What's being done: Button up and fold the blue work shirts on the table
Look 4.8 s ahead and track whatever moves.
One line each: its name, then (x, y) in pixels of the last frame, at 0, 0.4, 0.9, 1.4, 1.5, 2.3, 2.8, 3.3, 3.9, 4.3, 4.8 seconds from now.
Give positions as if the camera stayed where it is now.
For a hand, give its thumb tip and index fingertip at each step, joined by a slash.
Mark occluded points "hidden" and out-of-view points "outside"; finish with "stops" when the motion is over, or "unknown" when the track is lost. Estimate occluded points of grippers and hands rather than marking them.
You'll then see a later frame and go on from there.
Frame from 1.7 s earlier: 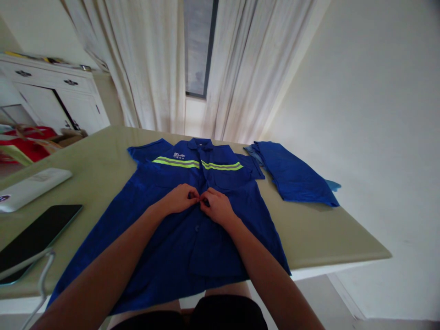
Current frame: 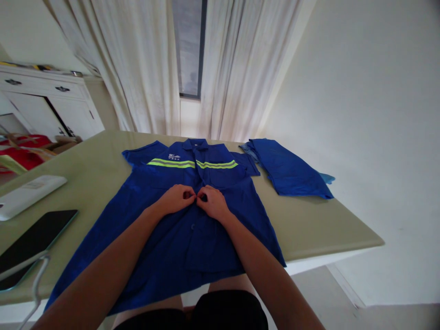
blue work shirt with reflective stripe: (192, 211) (192, 211) (192, 211) (191, 211) (193, 211) (191, 212) (189, 196) (187, 187) (192, 187) stops
left hand: (194, 198)/(194, 200) (195, 198)/(194, 200) (194, 199)/(193, 201) (195, 198)/(194, 199) (196, 198)/(195, 197) (196, 199)/(195, 197) (195, 187)/(193, 188) (195, 175)/(193, 174) (192, 183)/(193, 180) (193, 202)/(191, 201) (198, 201)/(199, 194)
right hand: (198, 199)/(197, 198) (200, 195)/(200, 195) (200, 194)/(200, 196) (198, 195)/(199, 196) (199, 194)/(199, 195) (198, 194)/(199, 195) (197, 182)/(197, 184) (188, 195)/(187, 188) (212, 189)/(207, 184) stops

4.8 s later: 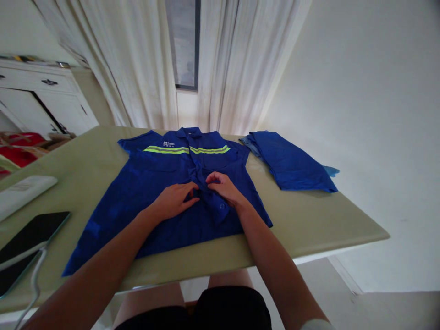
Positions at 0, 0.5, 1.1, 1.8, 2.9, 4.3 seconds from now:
left hand: (197, 199)/(198, 191) (194, 192)/(198, 191) (195, 194)/(193, 194) (194, 198)/(198, 198) (196, 199)/(197, 200) (193, 198)/(193, 198)
right hand: (209, 187)/(207, 182) (204, 192)/(200, 190) (199, 199)/(200, 193) stops

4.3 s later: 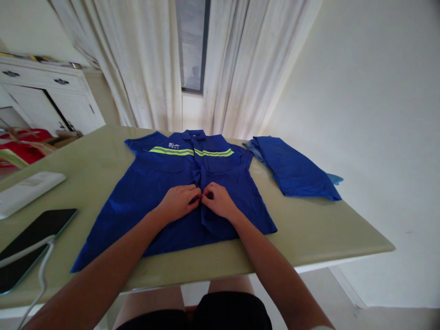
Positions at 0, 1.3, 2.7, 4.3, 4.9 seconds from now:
blue work shirt with reflective stripe: (194, 190) (191, 191) (187, 208) stops
left hand: (197, 200)/(197, 200) (196, 197)/(194, 198) (194, 175)/(191, 168) (153, 156)/(140, 152) (143, 155)/(132, 151)
right hand: (203, 197)/(204, 199) (201, 194)/(202, 195) (211, 283)/(190, 275) (244, 160)/(249, 159) (244, 160)/(252, 158)

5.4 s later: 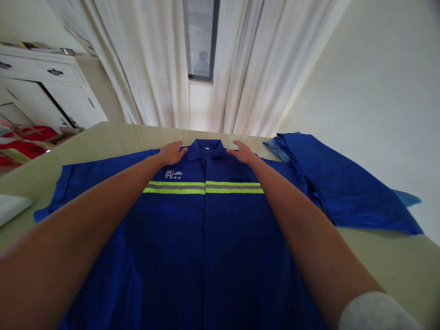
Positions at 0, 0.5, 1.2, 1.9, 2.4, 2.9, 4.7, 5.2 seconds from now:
blue work shirt with reflective stripe: (201, 229) (201, 229) (200, 242) (191, 247) (188, 250) (190, 252) (185, 257) (182, 256)
left hand: (186, 149)/(182, 142) (199, 146)/(194, 142) (205, 176)/(201, 163) (137, 166)/(125, 165) unknown

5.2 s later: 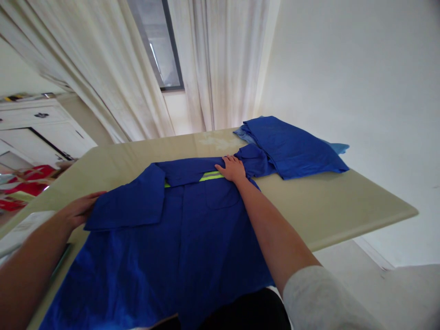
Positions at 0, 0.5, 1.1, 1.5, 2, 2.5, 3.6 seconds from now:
right hand: (216, 163)/(223, 158) (217, 164)/(223, 158) (217, 164)/(223, 158) (217, 164)/(223, 158) (218, 164)/(223, 157) (228, 156)/(228, 151) (245, 162)/(247, 161)

